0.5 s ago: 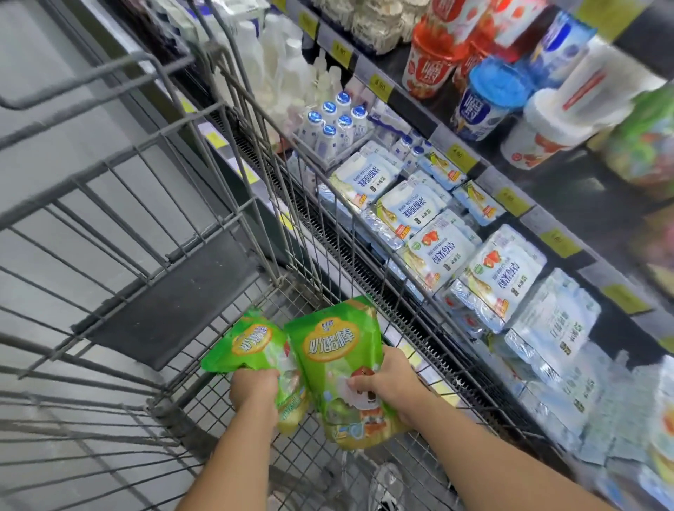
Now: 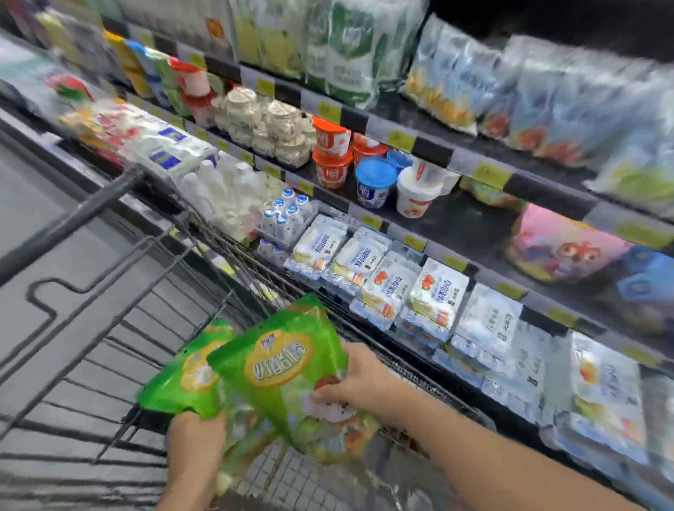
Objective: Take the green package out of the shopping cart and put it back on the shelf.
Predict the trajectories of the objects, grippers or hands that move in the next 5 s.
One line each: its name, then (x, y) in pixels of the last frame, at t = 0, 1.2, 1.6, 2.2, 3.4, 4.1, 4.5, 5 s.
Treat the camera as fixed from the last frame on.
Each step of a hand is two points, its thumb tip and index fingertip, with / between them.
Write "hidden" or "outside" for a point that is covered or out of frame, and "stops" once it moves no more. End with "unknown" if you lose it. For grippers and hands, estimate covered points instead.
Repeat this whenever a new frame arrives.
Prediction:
green koala cheese stick pouch: (295, 379) (476, 216) (469, 201) (475, 202) hidden hidden hidden (525, 217)
green koala cheese stick pouch: (205, 395) (400, 252) (416, 243) (426, 244) (485, 207) (474, 202) (480, 209) (480, 209)
left hand: (233, 408)/(221, 431) (386, 273)/(384, 284) (407, 266)/(414, 258) (420, 266)/(416, 267) (473, 226)/(456, 202) (457, 227)/(431, 208) (517, 277)/(504, 254) (547, 252)/(537, 243)
right hand: (316, 398)/(316, 375) (487, 220)/(493, 211) (496, 203)/(500, 205) (513, 198)/(519, 205) (473, 247)/(493, 227) (467, 246)/(488, 230) (567, 289)/(608, 284) (569, 275)/(605, 275)

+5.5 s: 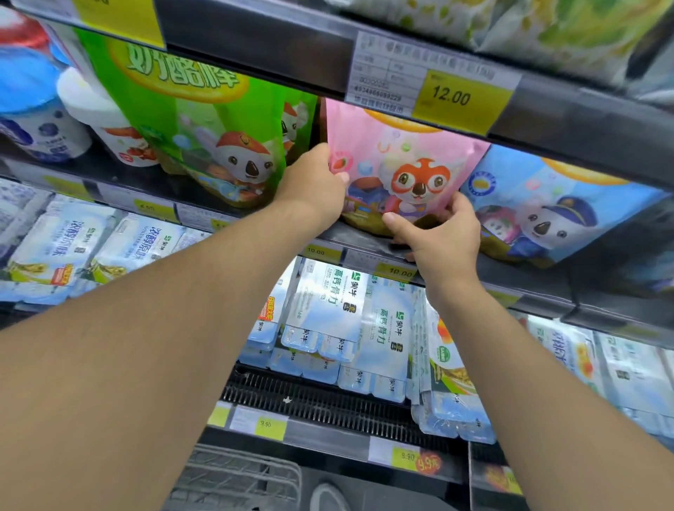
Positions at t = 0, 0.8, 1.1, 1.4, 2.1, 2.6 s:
green koala cheese stick pouch: (202, 118) (213, 115) (224, 134) stops
blue koala cheese stick pouch: (548, 209) (548, 209) (548, 209) (548, 209) (526, 211) (526, 218)
left hand: (344, 172)/(339, 167) (230, 177)/(162, 141) (219, 178)/(149, 158) (438, 255)/(417, 217) (510, 244)/(465, 184) (480, 245)/(448, 203)
right hand: (384, 214)/(422, 197) (251, 170)/(272, 155) (285, 205)/(310, 187) (492, 249)/(526, 245) (542, 230)/(561, 234) (514, 235)/(555, 235)

